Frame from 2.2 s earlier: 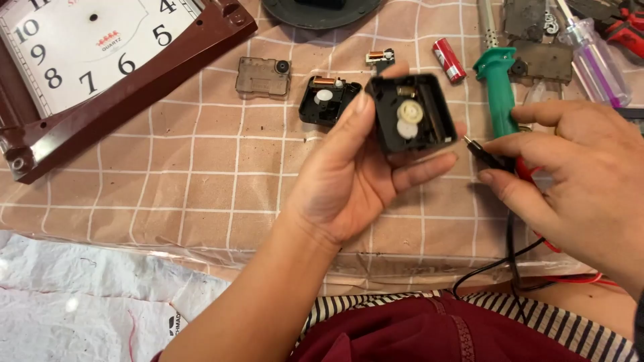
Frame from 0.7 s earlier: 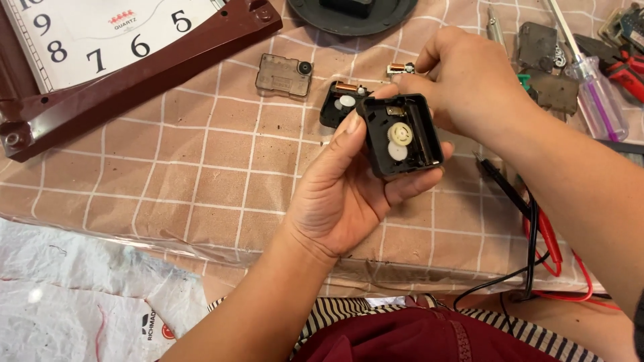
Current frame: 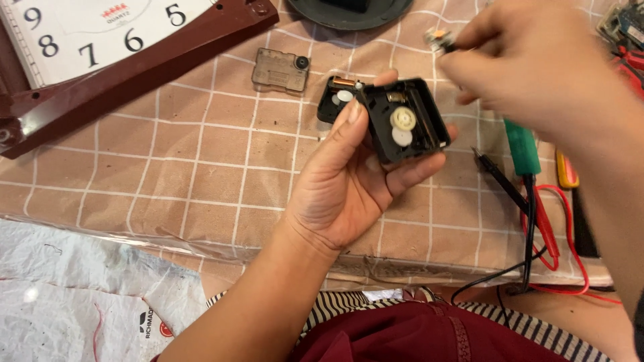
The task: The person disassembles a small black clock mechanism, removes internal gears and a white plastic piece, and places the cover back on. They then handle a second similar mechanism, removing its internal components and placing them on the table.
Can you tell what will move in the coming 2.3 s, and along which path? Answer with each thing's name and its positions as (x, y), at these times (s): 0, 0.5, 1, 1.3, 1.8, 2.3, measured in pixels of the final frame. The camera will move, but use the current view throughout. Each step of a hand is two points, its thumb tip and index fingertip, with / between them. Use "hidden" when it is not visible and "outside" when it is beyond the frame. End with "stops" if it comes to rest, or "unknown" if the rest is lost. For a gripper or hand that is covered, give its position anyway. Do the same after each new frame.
black clock mechanism housing: (404, 121) (432, 92) (436, 97) (436, 97) (437, 96) (432, 92)
copper coil assembly on black plate: (443, 42) (504, 76) (457, 90) (453, 85) (447, 84) (503, 31)
left hand: (357, 108)/(390, 75) (397, 95)/(410, 46) (411, 106)/(418, 46) (410, 108)/(417, 48) (408, 108)/(418, 49) (398, 98)/(407, 45)
right hand: (460, 67)/(457, 54) (512, 106)/(513, 72) (465, 114)/(468, 77) (460, 110)/(465, 79) (461, 110)/(464, 85) (538, 51)/(526, 36)

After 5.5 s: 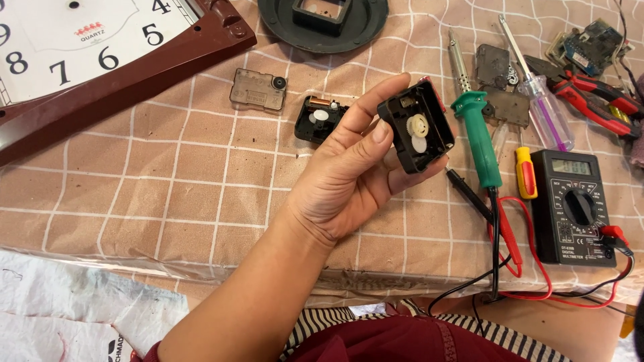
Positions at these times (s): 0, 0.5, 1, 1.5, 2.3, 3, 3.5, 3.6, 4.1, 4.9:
black clock mechanism housing: (418, 127) (421, 126) (417, 113) (412, 116) (410, 118) (412, 121) (412, 122) (410, 121) (416, 123) (423, 134)
copper coil assembly on black plate: hidden hidden (530, 37) (414, 105) (410, 106) (411, 109) (409, 110) (407, 108) (414, 111) (421, 117)
left hand: (388, 134)/(402, 81) (392, 134)/(407, 79) (378, 113)/(395, 66) (377, 118)/(391, 71) (381, 121)/(392, 73) (383, 119)/(396, 75) (380, 117)/(397, 80) (377, 114)/(394, 78) (382, 114)/(399, 79) (391, 118)/(412, 92)

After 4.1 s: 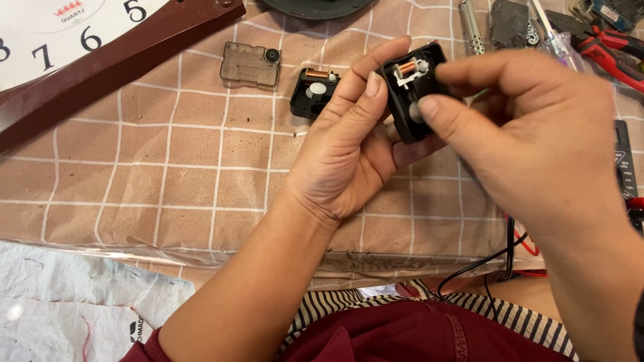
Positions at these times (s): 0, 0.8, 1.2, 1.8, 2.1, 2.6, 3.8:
black clock mechanism housing: (417, 92) (425, 103) (426, 106) (431, 110) stops
copper coil assembly on black plate: (415, 78) (423, 85) (426, 87) (426, 91) stops
left hand: (379, 83)/(398, 43) (388, 86)/(412, 57) (383, 83)/(415, 58) (388, 88)/(419, 63) (386, 84)/(418, 65) (387, 88)/(418, 69) (388, 88)/(421, 74)
right hand: (437, 110)/(447, 77) (450, 107)/(443, 67) (446, 108)/(450, 65) (446, 128)/(444, 80) (443, 125)/(439, 76) (444, 132)/(437, 85) (444, 133)/(436, 86)

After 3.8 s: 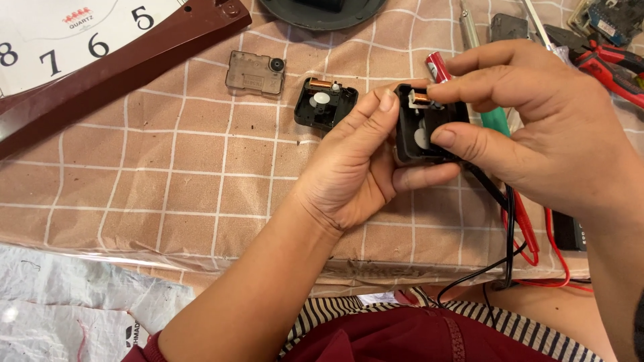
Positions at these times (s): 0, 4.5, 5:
black clock mechanism housing: (430, 124) (421, 98) (422, 100)
copper coil assembly on black plate: (427, 107) (419, 81) (420, 83)
left hand: (390, 98)/(423, 86) (383, 68)/(414, 62) (381, 69)/(412, 60)

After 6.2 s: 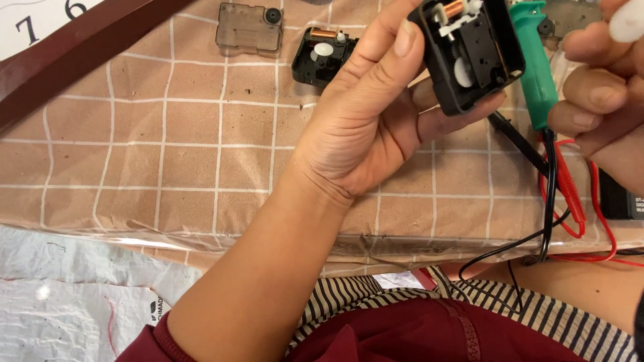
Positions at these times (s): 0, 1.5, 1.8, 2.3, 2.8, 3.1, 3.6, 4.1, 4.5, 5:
black clock mechanism housing: (470, 52) (483, 65) (481, 64) (481, 63) (480, 61) (479, 60) (481, 59) (477, 61) (474, 61) (471, 59)
copper coil assembly on black plate: (464, 24) (489, 34) (487, 34) (486, 32) (485, 32) (482, 35) (484, 34) (480, 32) (475, 32) (469, 31)
small white plastic gear: (628, 22) (565, 19) (596, 9) (614, 3) outside (635, 1) (633, 3) (621, 25) (612, 36) (617, 32)
left hand: (410, 40)/outside (440, 69)/(459, 3) (437, 69)/(460, 5) (438, 64)/(460, 2) (436, 65)/outside (442, 63)/outside (440, 61)/outside (428, 60)/outside (423, 59)/(454, 5) (414, 47)/outside
right hand: outside (579, 41)/(558, 9) (613, 25)/(576, 9) outside/(605, 29) outside outside outside/(624, 7) outside/(615, 24) (639, 37)/(600, 34) (628, 38)/(599, 18)

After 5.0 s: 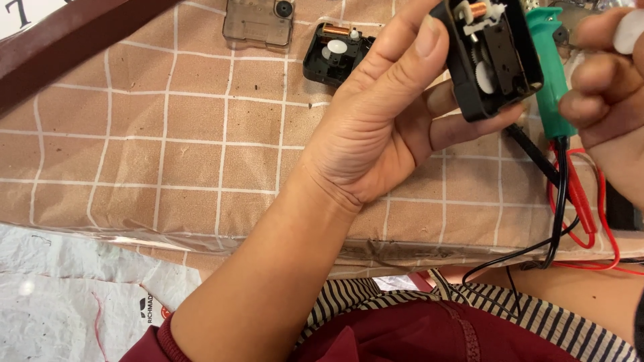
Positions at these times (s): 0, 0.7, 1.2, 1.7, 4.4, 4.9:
black clock mechanism housing: (488, 55) (468, 71) (466, 51) (478, 42) (494, 69) (491, 73)
copper coil assembly on black plate: (487, 26) (465, 49) (460, 25) (476, 12) (496, 40) (493, 45)
small white plastic gear: (631, 32) hidden hidden (532, 22) hidden hidden
left hand: (430, 41)/outside (415, 34)/(467, 11) (407, 28)/(449, 3) (425, 26)/outside (444, 51)/(483, 1) (444, 53)/outside
right hand: (643, 38)/(612, 18) (477, 31)/(466, 19) (529, 4)/(540, 15) (532, 48)/(524, 5) unknown

